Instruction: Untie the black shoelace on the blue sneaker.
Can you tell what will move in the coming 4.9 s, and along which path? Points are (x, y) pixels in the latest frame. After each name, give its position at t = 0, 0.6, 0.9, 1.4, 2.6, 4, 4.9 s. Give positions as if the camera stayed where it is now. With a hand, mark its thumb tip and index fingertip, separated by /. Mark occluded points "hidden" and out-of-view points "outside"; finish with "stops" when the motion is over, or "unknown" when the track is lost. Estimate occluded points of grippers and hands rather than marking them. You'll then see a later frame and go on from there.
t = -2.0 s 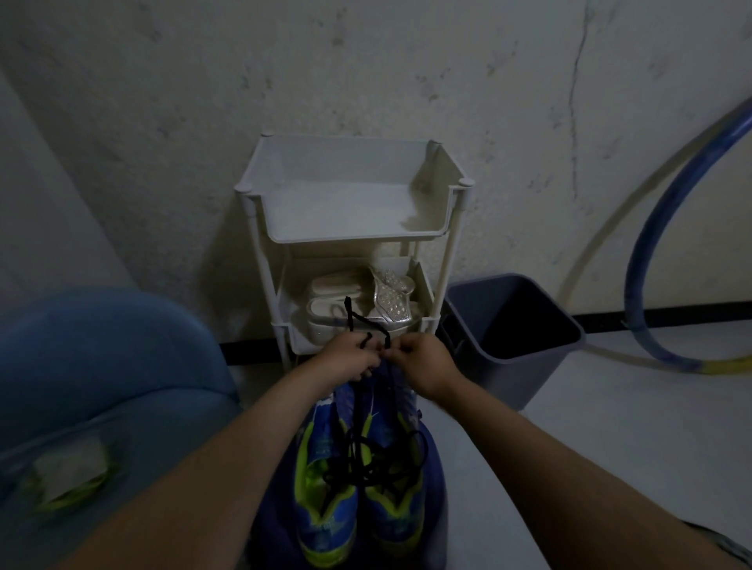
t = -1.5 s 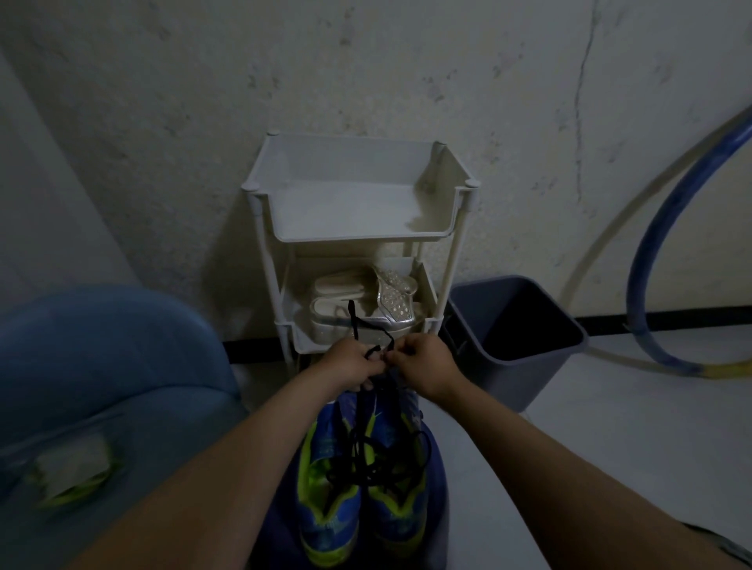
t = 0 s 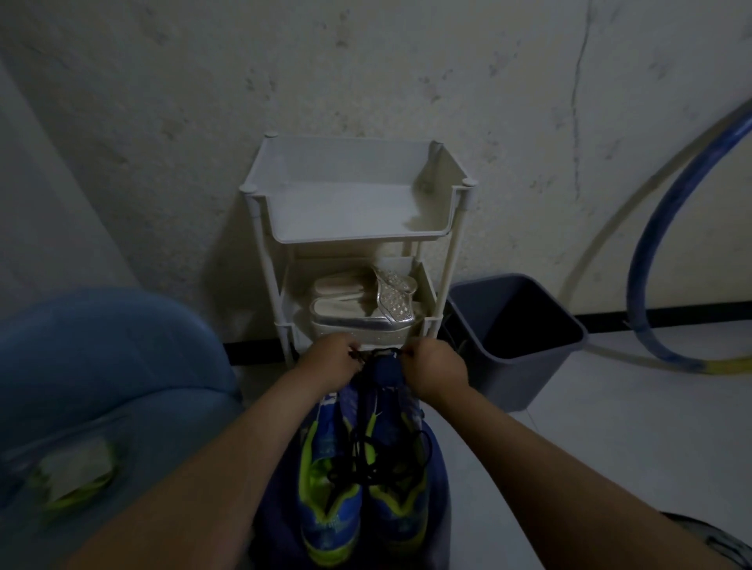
black shoelace: (378, 354) (381, 346) (384, 348) (415, 349) (414, 348) (405, 328) (415, 330)
left hand: (356, 361)/(361, 351) (368, 330)/(377, 323) (368, 343)/(374, 334) (378, 394)/(387, 379) (384, 393)/(384, 378) (405, 347)/(405, 359) (411, 341)/(434, 355)
right hand: (404, 354)/(403, 363) (385, 381)/(380, 379) (385, 372)/(388, 382) (427, 325)/(418, 332) (438, 316)/(434, 329) (409, 339)/(401, 350) (403, 293)/(399, 314)

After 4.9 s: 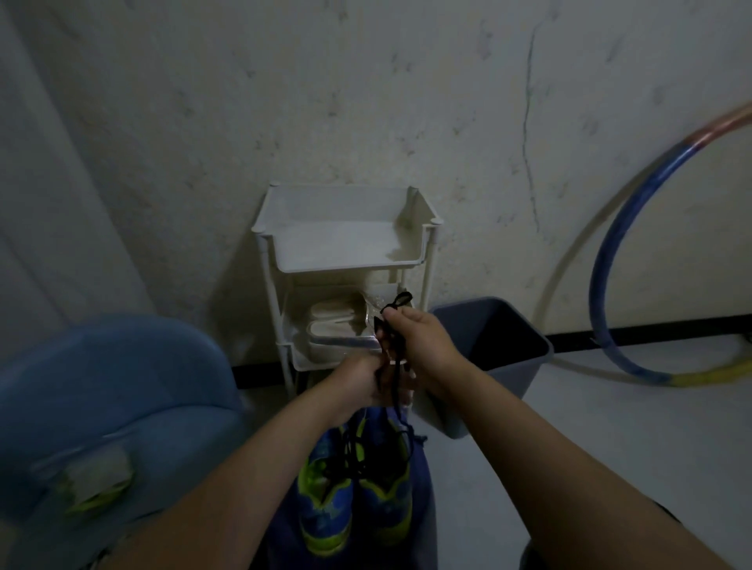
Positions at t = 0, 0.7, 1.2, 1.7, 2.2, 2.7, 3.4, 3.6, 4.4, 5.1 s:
black shoelace: (395, 341) (369, 383) (375, 391) (340, 371) (346, 451) (368, 383) (361, 366) (371, 339) (457, 341) (488, 338)
left hand: (392, 351)/(411, 362) (328, 365)/(338, 373) (364, 381)/(368, 393) (309, 337)/(321, 351) (338, 418)/(345, 421) (366, 413)/(377, 378) (359, 355)/(375, 353) (357, 325)/(371, 319) (456, 362)/(451, 329) (482, 357)/(474, 330)
right hand: (384, 311)/(381, 327) (390, 377)/(384, 378) (368, 346)/(354, 344) (363, 403)/(357, 419) (351, 492)/(373, 461) (357, 374)/(356, 380) (335, 415)/(353, 330) (343, 392)/(342, 377) (454, 345)/(449, 344) (487, 338)/(490, 323)

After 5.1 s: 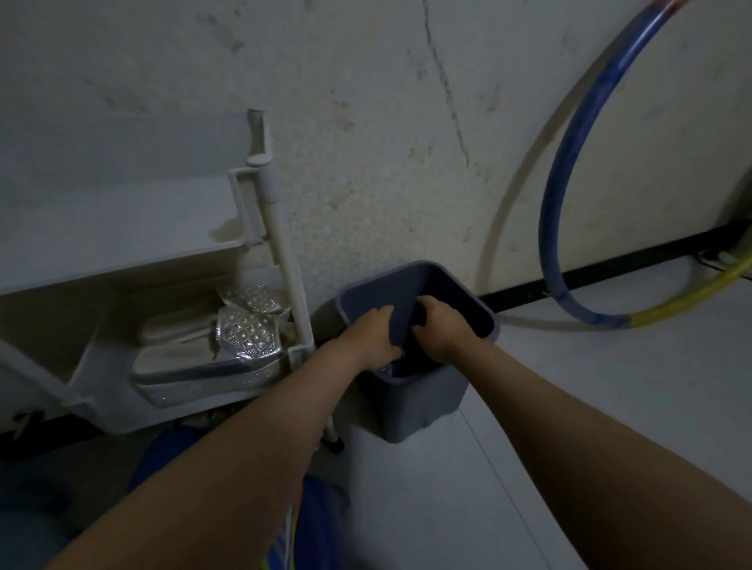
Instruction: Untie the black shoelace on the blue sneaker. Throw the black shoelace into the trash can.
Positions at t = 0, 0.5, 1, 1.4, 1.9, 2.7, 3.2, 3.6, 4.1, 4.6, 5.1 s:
clear plastic package: outside outside outside outside outside (0, 556) (152, 488) (145, 548) (132, 542) (135, 502) (140, 502)
green shoelace: hidden hidden hidden hidden outside outside (183, 528) (161, 569) (160, 561) (163, 506) (185, 517)
left hand: (406, 354)/(396, 314) (314, 377)/(323, 373) outside outside outside outside (57, 498)/(81, 458) (113, 475)/(120, 480) (67, 505)/(80, 511) (35, 463)/(25, 511) (63, 478)/(69, 500)
right hand: (411, 325)/(416, 301) (328, 368)/(333, 377) outside outside outside (28, 531)/outside (107, 481)/(130, 487) (106, 504)/(121, 505) (65, 528)/(85, 529) (163, 433)/(172, 458) (134, 496)/(132, 482)

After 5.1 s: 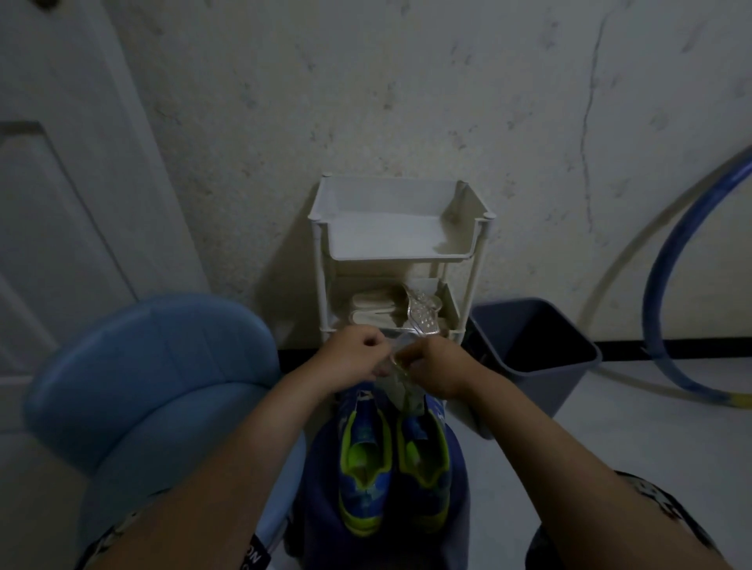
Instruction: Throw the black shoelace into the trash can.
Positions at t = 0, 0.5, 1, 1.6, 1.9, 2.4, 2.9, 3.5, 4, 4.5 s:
clear plastic package: (402, 374) (397, 338) (399, 352) (369, 352) (362, 357) (380, 366) (428, 360) (526, 354) (522, 349) hidden
green shoelace: (410, 395) (388, 345) (397, 362) (409, 355) (412, 432) (421, 449) stops
green shoelace: hidden hidden hidden (409, 355) (412, 439) (419, 444) stops
left hand: (393, 343)/(390, 355) (366, 345)/(381, 344) (387, 342)/(395, 346) (334, 339)/(336, 333) (332, 324)/(342, 319) (356, 334)/(364, 315) (415, 324)/(410, 316) (529, 368)/(532, 350) (519, 359)/(515, 340) (487, 351)/(488, 345)
right hand: (404, 368)/(395, 365) (417, 330)/(408, 317) (396, 375)/(397, 355) (412, 368)/(416, 362) (430, 439)/(434, 429) (419, 381)/(422, 357) (451, 339)/(448, 337) (544, 349)/(540, 347) (531, 354)/(532, 337) (498, 353)/(495, 358)

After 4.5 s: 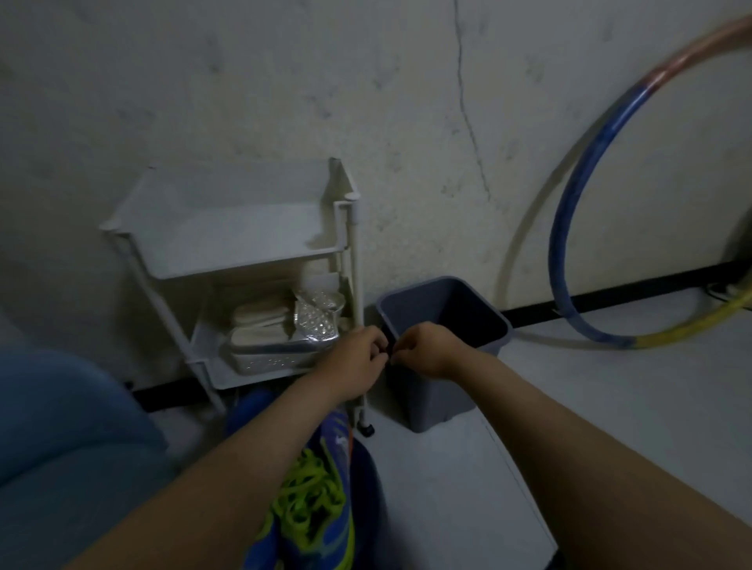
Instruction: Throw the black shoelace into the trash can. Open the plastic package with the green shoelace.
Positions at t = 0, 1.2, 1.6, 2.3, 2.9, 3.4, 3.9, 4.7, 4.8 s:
green shoelace: (308, 494) (263, 389) (228, 350) (259, 357) (211, 351) (240, 361) (270, 375) (204, 416) (211, 425)
left hand: (383, 354)/(385, 347) (243, 380)/(242, 391) (185, 330)/(190, 332) (212, 390)/(223, 368) (192, 319)/(206, 332) (209, 351)/(221, 349) (269, 397)/(276, 407) (177, 340)/(187, 353) (242, 378)/(248, 386)
right hand: (396, 354)/(396, 358) (249, 400)/(259, 419) (251, 365)/(244, 378) (266, 355)/(265, 378) (232, 419)/(231, 415) (264, 350)/(254, 370) (248, 331)/(239, 322) (258, 400)/(263, 419) (245, 383)/(252, 407)

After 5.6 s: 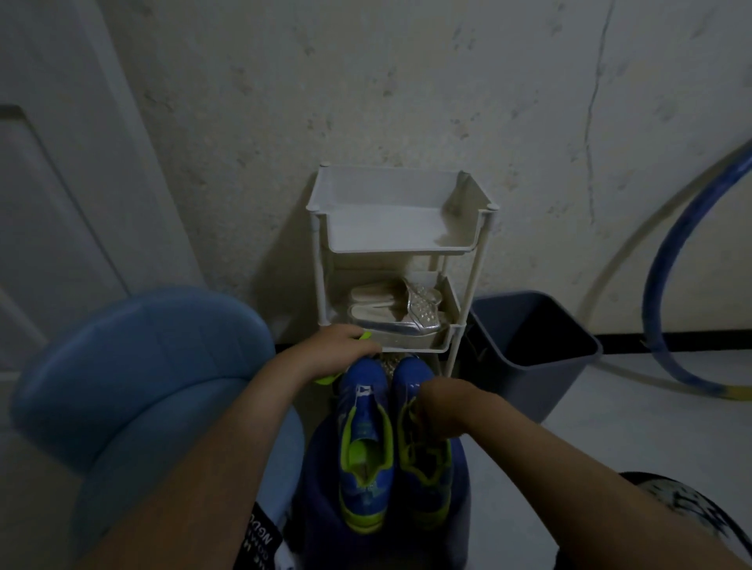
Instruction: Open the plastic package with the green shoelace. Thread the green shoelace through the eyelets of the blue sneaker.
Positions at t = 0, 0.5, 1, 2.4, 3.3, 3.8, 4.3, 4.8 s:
green shoelace: (348, 357) (384, 345) (419, 398) (400, 425) (389, 427) (388, 427) (388, 427) (385, 416)
left hand: (382, 342)/(375, 354) (399, 325)/(398, 340) (396, 354)/(399, 359) (366, 389)/(365, 393) (367, 390)/(369, 389) (369, 388)/(370, 387) (364, 386)/(368, 392) (340, 363)/(346, 365)
right hand: (423, 430)/(430, 422) (404, 324)/(396, 343) (421, 337)/(415, 346) (390, 379)/(392, 377) (380, 379)/(379, 378) (381, 380)/(383, 380) (380, 382)/(378, 382) (390, 376)/(379, 373)

